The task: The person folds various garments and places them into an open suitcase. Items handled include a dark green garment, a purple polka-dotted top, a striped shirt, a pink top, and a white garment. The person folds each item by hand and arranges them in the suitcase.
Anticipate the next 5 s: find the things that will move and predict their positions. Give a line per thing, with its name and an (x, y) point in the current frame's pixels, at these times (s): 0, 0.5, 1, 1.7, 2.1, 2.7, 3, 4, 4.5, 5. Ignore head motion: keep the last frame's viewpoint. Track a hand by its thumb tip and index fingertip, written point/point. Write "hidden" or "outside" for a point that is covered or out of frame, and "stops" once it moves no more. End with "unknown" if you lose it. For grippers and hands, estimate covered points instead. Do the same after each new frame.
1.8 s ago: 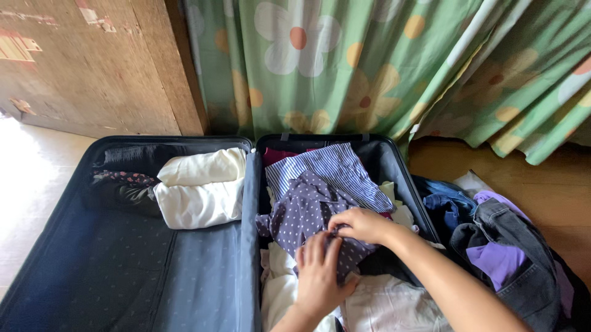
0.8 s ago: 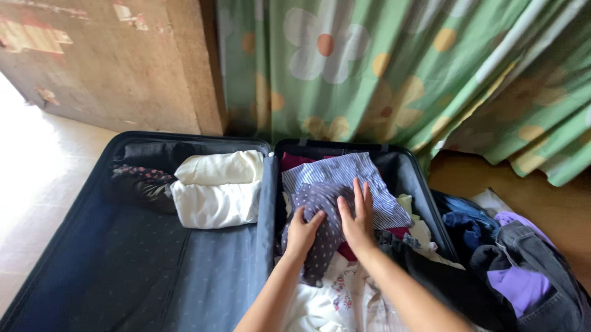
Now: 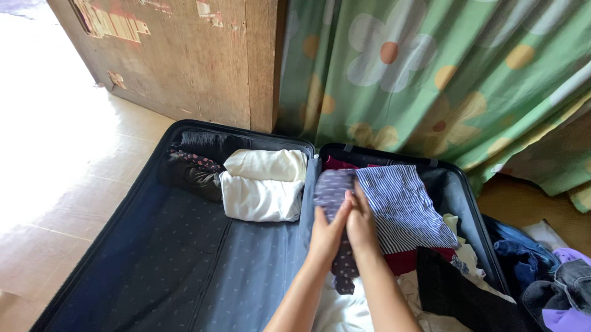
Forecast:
purple polka-dot top: (336, 217) (330, 225) (314, 203) (207, 181) (186, 222) (185, 211) (190, 202) (183, 193) (191, 197) (191, 201)
left hand: (340, 205)/(333, 198) (315, 201)/(327, 200) (304, 195)/(301, 186) (214, 198)/(212, 170) (186, 224)/(199, 216) (211, 243)/(179, 211) (219, 217)/(197, 186) (221, 216)/(207, 179) (199, 222)/(194, 184) (299, 216)/(311, 179)
right hand: (352, 194)/(354, 182) (341, 197)/(331, 193) (315, 196)/(323, 182) (240, 211)/(261, 183) (223, 261)/(227, 230) (217, 279)/(215, 252) (219, 281)/(220, 256) (214, 279)/(214, 252) (247, 240)/(240, 212) (372, 217)/(371, 212)

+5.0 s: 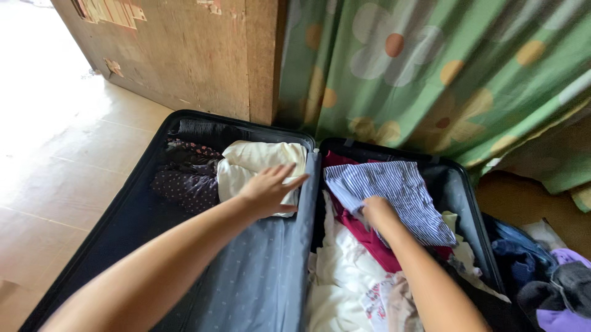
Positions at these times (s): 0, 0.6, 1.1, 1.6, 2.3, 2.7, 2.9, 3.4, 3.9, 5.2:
blue and white striped shirt: (392, 196) (413, 162) (414, 215) (356, 235) (351, 233) (347, 229) (350, 228) (348, 214) (348, 258) (377, 217)
left hand: (292, 210)/(303, 173) (382, 242)/(362, 177) (358, 205)/(364, 208) (260, 208)/(261, 209) (304, 196)/(297, 208) (293, 208)/(257, 189) (330, 254)/(321, 218) (323, 257)/(341, 230) (271, 257)/(279, 242) (400, 225)/(393, 219)
right hand: (365, 210)/(364, 204) (482, 143)/(473, 125) (515, 188)/(498, 163) (429, 217)/(430, 200) (375, 232)/(370, 222) (420, 328)/(366, 264) outside/(400, 273) (455, 260)/(439, 248) (462, 273)/(451, 269) (426, 256)/(437, 162)

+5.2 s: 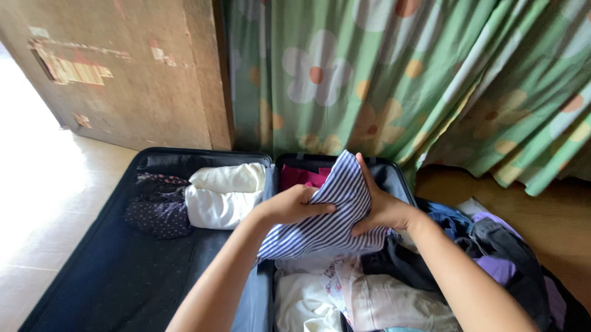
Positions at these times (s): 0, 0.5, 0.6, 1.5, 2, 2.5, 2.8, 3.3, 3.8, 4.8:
blue and white striped shirt: (331, 217) (394, 153) (419, 130) (348, 226) (351, 232) (357, 257) (360, 258) (362, 252) (360, 232) (353, 220)
left hand: (330, 210)/(329, 209) (312, 195)/(314, 189) (317, 184)/(316, 171) (341, 256)/(351, 257) (333, 239)/(333, 242) (341, 223)/(334, 196) (335, 250)/(342, 232) (350, 279)/(353, 267) (330, 234)/(346, 244) (350, 234)/(343, 213)
right hand: (355, 233)/(356, 160) (419, 128)/(436, 99) (436, 140)/(452, 112) (369, 251)/(364, 241) (368, 269)/(349, 247) (371, 302)/(348, 289) (380, 308)/(353, 291) (369, 261)/(365, 244) (364, 251)/(383, 243) (359, 227)/(371, 206)

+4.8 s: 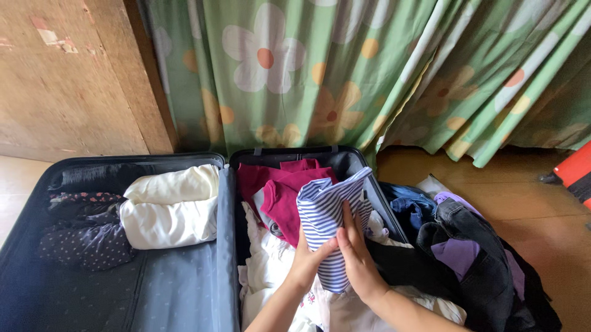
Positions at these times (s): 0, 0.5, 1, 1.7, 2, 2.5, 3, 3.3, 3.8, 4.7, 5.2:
blue and white striped shirt: (331, 221) (350, 229) (352, 253) (349, 262) (347, 264) (353, 250) (332, 203) (257, 207) (138, 288) (82, 318) (82, 299)
left hand: (328, 238)/(318, 212) (349, 224)/(317, 196) (375, 311)/(379, 299) (377, 326)/(376, 316) outside/(367, 330) (365, 295)/(372, 253) (325, 205)/(311, 192) (263, 203)/(257, 194) (98, 287)/(127, 284) outside/(88, 316) (134, 315)/(96, 295)
right hand: (339, 231)/(348, 203) (373, 219)/(350, 211) (385, 216)/(370, 217) (377, 303)/(357, 273) (385, 322)/(361, 302) (373, 255)/(364, 258) (343, 230)/(356, 208) (282, 192)/(265, 189) (131, 280)/(141, 270) (76, 320)/(84, 290) (83, 299)/(90, 263)

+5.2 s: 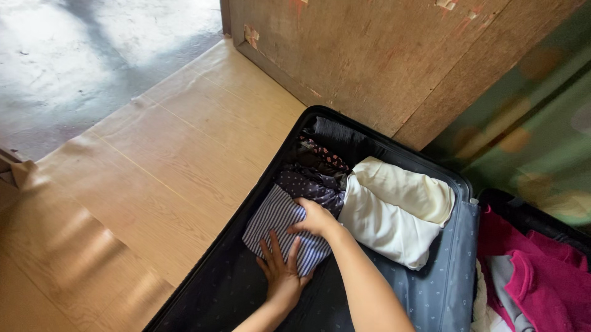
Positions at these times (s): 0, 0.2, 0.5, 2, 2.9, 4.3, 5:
blue and white striped shirt: (284, 231) (286, 227) (295, 235) (377, 268) (407, 237) (434, 241) (426, 246)
left hand: (313, 273)/(299, 236) (311, 271)/(299, 234) (304, 270)/(271, 233) (378, 276)/(396, 257) (374, 241)/(399, 242) (377, 243)/(402, 221) (377, 236)/(391, 214)
right hand: (289, 233)/(297, 200) (288, 227)/(297, 198) (297, 228)/(304, 213) (359, 292)/(386, 269) (388, 262)/(396, 239) (499, 291)/(517, 263) (502, 297)/(511, 276)

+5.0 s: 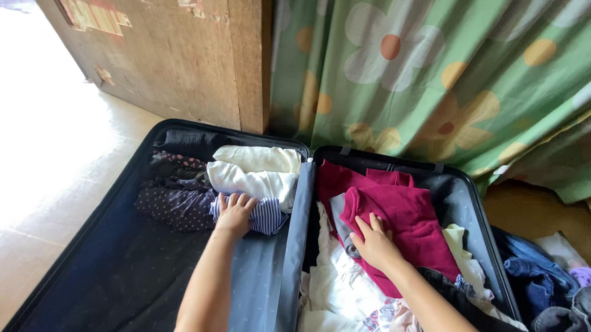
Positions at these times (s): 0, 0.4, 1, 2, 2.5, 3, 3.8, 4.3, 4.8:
blue and white striped shirt: (251, 214) (248, 216) (245, 208) (251, 224) (256, 271) stops
magenta pink top: (392, 217) (392, 217) (392, 217) (413, 223) (448, 221) (478, 213) (470, 219) (435, 279) (435, 279)
small gray garment: (343, 226) (343, 226) (343, 226) (343, 226) (392, 189) (378, 156) (371, 201) (412, 203) (451, 263)
left hand: (249, 224)/(256, 201) (255, 205)/(258, 192) (267, 200)/(262, 179) (254, 231)/(249, 188) (391, 205)/(376, 174) (347, 130)/(364, 110) (373, 172)/(381, 160) (393, 191)/(398, 174) (453, 195)/(441, 187)
right hand: (351, 236)/(358, 217) (350, 241)/(356, 216) (345, 242)/(353, 215) (487, 170)/(476, 170) (536, 149)/(520, 153) outside outside (462, 196)/(458, 179) (460, 206)/(455, 185)

